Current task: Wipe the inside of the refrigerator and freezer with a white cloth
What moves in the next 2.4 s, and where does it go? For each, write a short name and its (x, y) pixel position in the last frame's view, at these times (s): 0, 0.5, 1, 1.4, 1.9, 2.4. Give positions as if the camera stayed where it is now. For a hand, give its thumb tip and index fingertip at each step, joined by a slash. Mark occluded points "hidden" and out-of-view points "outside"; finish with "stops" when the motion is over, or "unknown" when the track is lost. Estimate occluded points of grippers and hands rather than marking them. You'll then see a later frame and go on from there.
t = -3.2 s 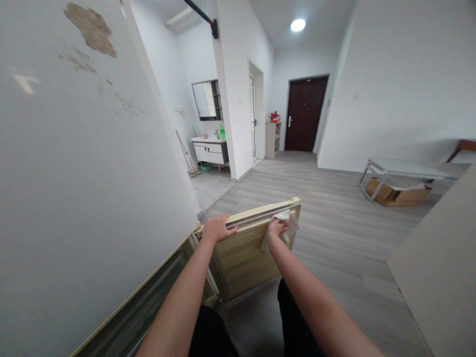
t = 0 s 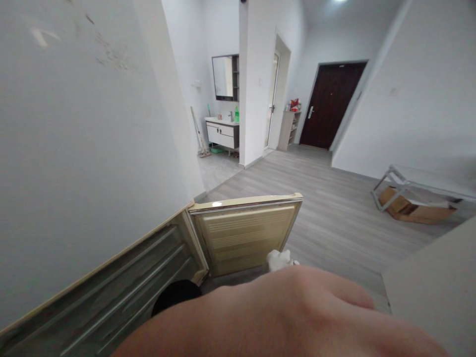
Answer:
white cloth: (254, 259) (273, 266) (271, 271) stops

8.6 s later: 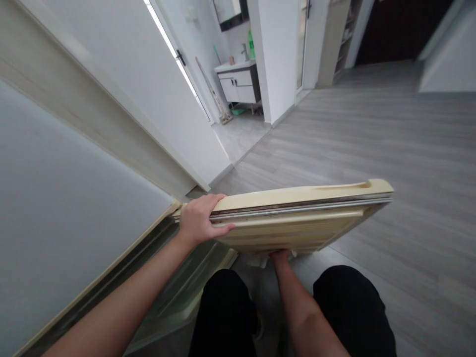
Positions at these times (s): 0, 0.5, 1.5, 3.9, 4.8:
white cloth: (268, 258) (316, 249) (320, 251) (364, 219) outside
cream freezer door: (279, 226) (267, 239) (259, 255) (268, 274) outside
left hand: (235, 224)/(226, 199) (235, 221)/(225, 198) (233, 218)/(225, 199) (227, 243)/(221, 218) outside
right hand: (284, 246)/(278, 236) (322, 232)/(317, 227) (333, 220)/(325, 213) (321, 214)/(330, 218) outside

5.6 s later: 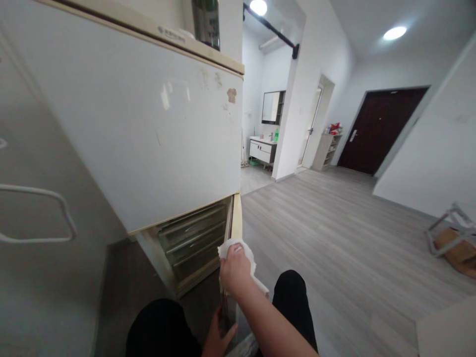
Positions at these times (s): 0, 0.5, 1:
white cloth: (239, 256) (249, 291) (272, 305)
cream freezer door: (233, 273) (203, 261) (198, 251)
left hand: (233, 323)/(221, 309) (165, 274)/(160, 273) (150, 248)/(144, 246)
right hand: (223, 259)/(234, 245) (249, 264)/(243, 267) (270, 291)/(264, 298)

